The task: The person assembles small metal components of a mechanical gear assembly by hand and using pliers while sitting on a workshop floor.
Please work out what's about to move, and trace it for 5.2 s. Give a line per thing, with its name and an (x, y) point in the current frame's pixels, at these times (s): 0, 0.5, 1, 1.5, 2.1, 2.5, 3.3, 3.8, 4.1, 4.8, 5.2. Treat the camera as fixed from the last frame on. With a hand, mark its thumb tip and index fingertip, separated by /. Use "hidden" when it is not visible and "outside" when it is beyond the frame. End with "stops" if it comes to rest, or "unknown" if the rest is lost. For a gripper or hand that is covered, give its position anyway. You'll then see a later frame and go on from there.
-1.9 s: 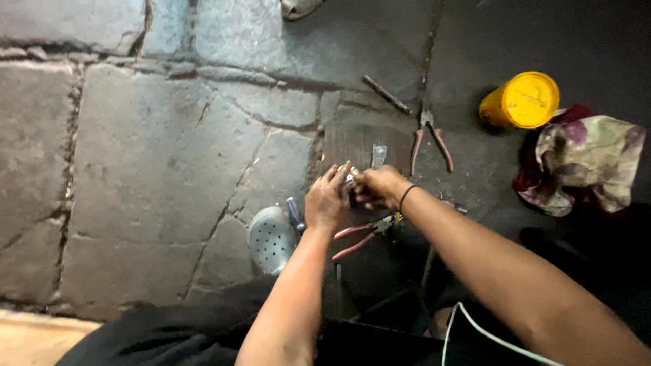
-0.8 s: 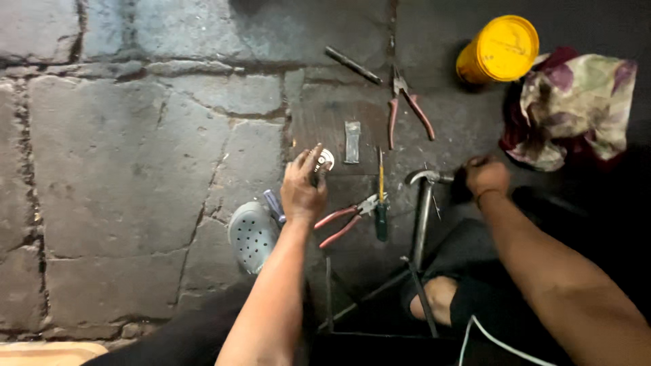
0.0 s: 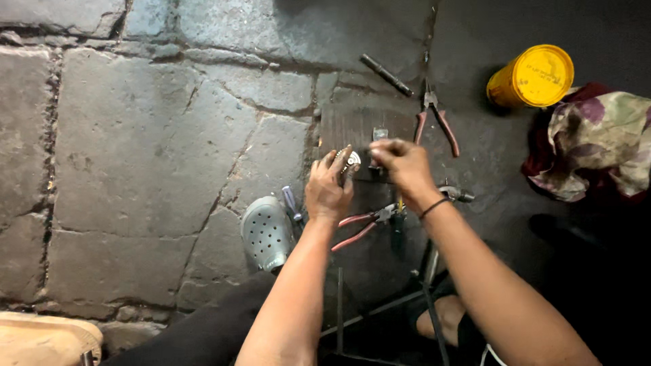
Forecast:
metal gear and shaft assembly: (350, 162) (348, 168) (347, 167) (345, 166) (358, 162) (446, 111) outside outside outside outside outside
left hand: (349, 174)/(349, 147) (349, 170)/(349, 146) (347, 169)/(349, 146) (354, 181)/(336, 139) (368, 173)/(347, 149) (459, 162)/(421, 71) outside/(588, 338) outside outside outside outside
right hand: (375, 153)/(373, 148) (351, 160)/(355, 157) (352, 159)/(357, 158) (348, 162)/(356, 159) (356, 153)/(354, 150) (494, 79)/(472, 76) outside outside outside/(643, 330) outside outside

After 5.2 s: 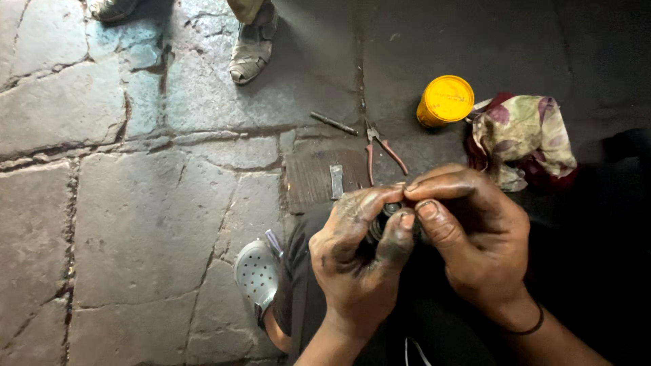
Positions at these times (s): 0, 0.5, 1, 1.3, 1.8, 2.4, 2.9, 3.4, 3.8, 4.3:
metal gear and shaft assembly: (387, 221) (391, 221) (385, 215) (390, 225) (391, 220) (389, 227) (392, 230) (392, 232) (404, 243) (409, 245)
left hand: (409, 218)/(392, 196) (414, 216)/(401, 194) (398, 213)/(387, 191) (406, 218)/(389, 195) (410, 220)/(389, 192) (402, 216)/(389, 190) (412, 219)/(398, 195) (413, 224)/(398, 196) (425, 244)/(405, 199) (435, 247)/(415, 205)
right hand: (424, 206)/(419, 193) (423, 211)/(415, 199) (397, 209)/(403, 193) (409, 209)/(411, 193) (410, 221)/(405, 193) (410, 217)/(408, 197) (421, 214)/(412, 202) (424, 226)/(417, 210) (418, 232)/(430, 208) (432, 215)/(438, 210)

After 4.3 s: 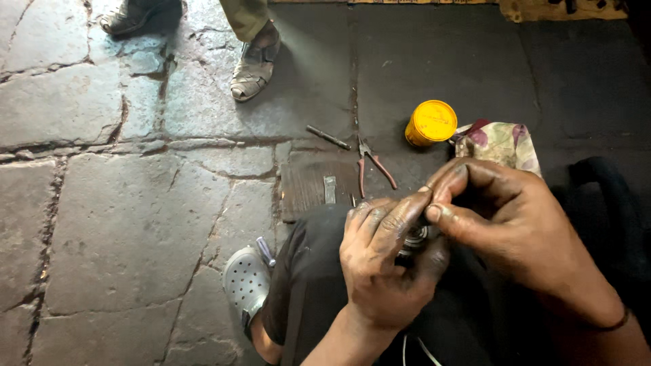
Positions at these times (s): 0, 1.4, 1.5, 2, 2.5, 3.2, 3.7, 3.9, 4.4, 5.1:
metal gear and shaft assembly: (415, 236) (422, 238) (422, 241) (421, 235) (384, 233) (402, 231) (387, 191) (390, 186) (419, 211) (418, 205)
left hand: (438, 239)/(423, 197) (440, 228)/(435, 185) (445, 223)/(439, 188) (446, 219)/(431, 210) (380, 197)/(381, 200) (424, 203)/(415, 199) (416, 165)/(412, 157) (422, 168)/(418, 154) (449, 197)/(437, 182) (446, 198)/(436, 178)
right hand: (435, 211)/(440, 206) (445, 235)/(445, 212) (450, 232)/(447, 216) (470, 192)/(462, 191) (458, 189)/(451, 189) (464, 180)/(459, 184) (483, 190)/(475, 192) (492, 191)/(483, 193) (509, 177)/(501, 178) (467, 176)/(452, 186)

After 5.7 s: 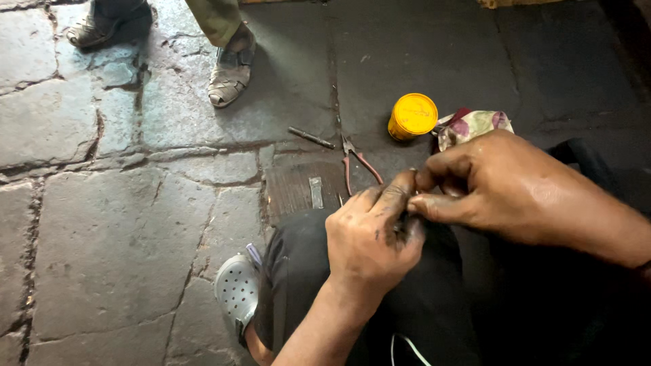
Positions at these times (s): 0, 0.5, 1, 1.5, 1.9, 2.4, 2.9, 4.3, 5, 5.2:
metal gear and shaft assembly: (403, 222) (406, 220) (404, 223) (413, 219) (412, 234) (390, 213) (393, 214) (387, 227) stops
left hand: (413, 217)/(408, 171) (420, 230)/(402, 200) (424, 226)/(400, 209) (422, 229)/(404, 200) (417, 224)/(403, 202) (405, 204)/(388, 205) (403, 206)/(395, 201) (406, 216)/(387, 206) (396, 221)/(375, 202) (395, 219)/(374, 199)
right hand: (422, 210)/(436, 199) (426, 233)/(418, 206) (424, 238)/(411, 206) (425, 222)/(427, 207) (418, 218)/(413, 204) (472, 180)/(457, 177) (425, 189)/(410, 190) (406, 197)/(389, 200) (405, 232)/(403, 200) (405, 229)/(398, 202)

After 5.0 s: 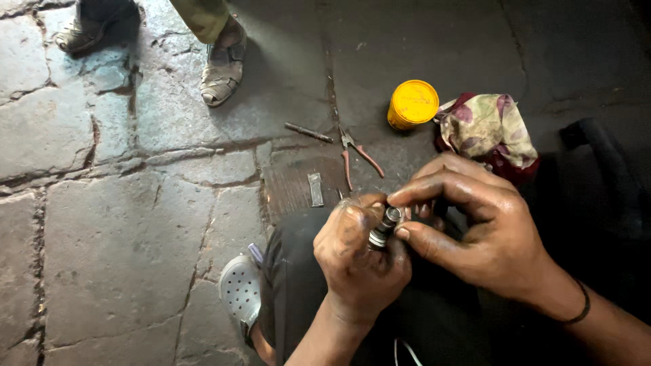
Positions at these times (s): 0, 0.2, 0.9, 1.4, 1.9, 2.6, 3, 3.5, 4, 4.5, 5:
metal gear and shaft assembly: (384, 230) (383, 231) (383, 230) (383, 226) (385, 226) (385, 227) (385, 227) (386, 226) (386, 226) (388, 229) (397, 225)
left hand: (392, 220)/(366, 206) (391, 219)/(364, 203) (397, 215)/(375, 202) (394, 219)/(382, 207) (405, 213)/(376, 202) (399, 213)/(386, 213) (407, 211)/(383, 209) (397, 215)/(381, 206) (403, 213)/(381, 205) (399, 218)/(389, 210) (402, 221)/(390, 212)
right hand: (401, 232)/(398, 199) (401, 229)/(393, 201) (404, 229)/(397, 204) (404, 236)/(401, 207) (405, 230)/(406, 190) (404, 225)/(396, 197) (401, 237)/(396, 194) (419, 224)/(411, 194) (418, 226)/(408, 193) (406, 226)/(404, 199) (417, 219)/(411, 190)

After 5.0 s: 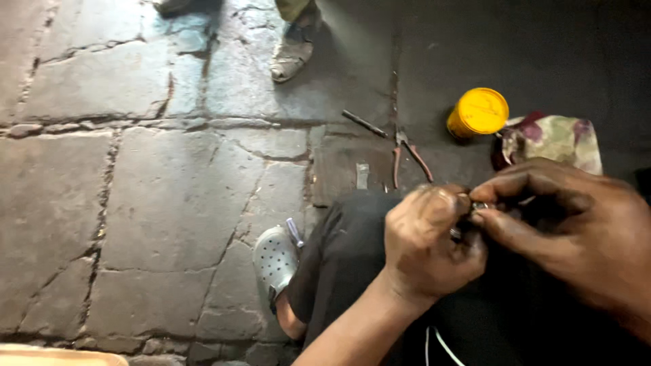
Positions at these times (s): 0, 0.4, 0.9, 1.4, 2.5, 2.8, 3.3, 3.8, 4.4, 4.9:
metal gear and shaft assembly: (464, 222) (464, 228) (456, 222) (454, 218) (455, 206) (459, 211) (453, 220) (380, 269) (421, 255) (473, 236)
small metal washer: hidden hidden hidden hidden (515, 228) (461, 205) (404, 179) (404, 179) hidden hidden
left hand: (471, 218)/(463, 205) (472, 219)/(463, 208) (479, 209)/(463, 205) (479, 208)/(466, 203) (484, 202)/(474, 184) (485, 204)/(474, 195) (481, 208)/(462, 195) (382, 260)/(372, 258) (408, 264)/(410, 254) (482, 223)/(466, 209)
right hand: (485, 219)/(484, 189) (486, 219)/(483, 196) (586, 177)/(566, 181) (537, 177)/(514, 195) (567, 193)/(545, 193) (551, 174)/(525, 177) (550, 211)/(537, 216) (476, 223)/(473, 226) (416, 194)/(417, 184) (412, 199)/(413, 187)

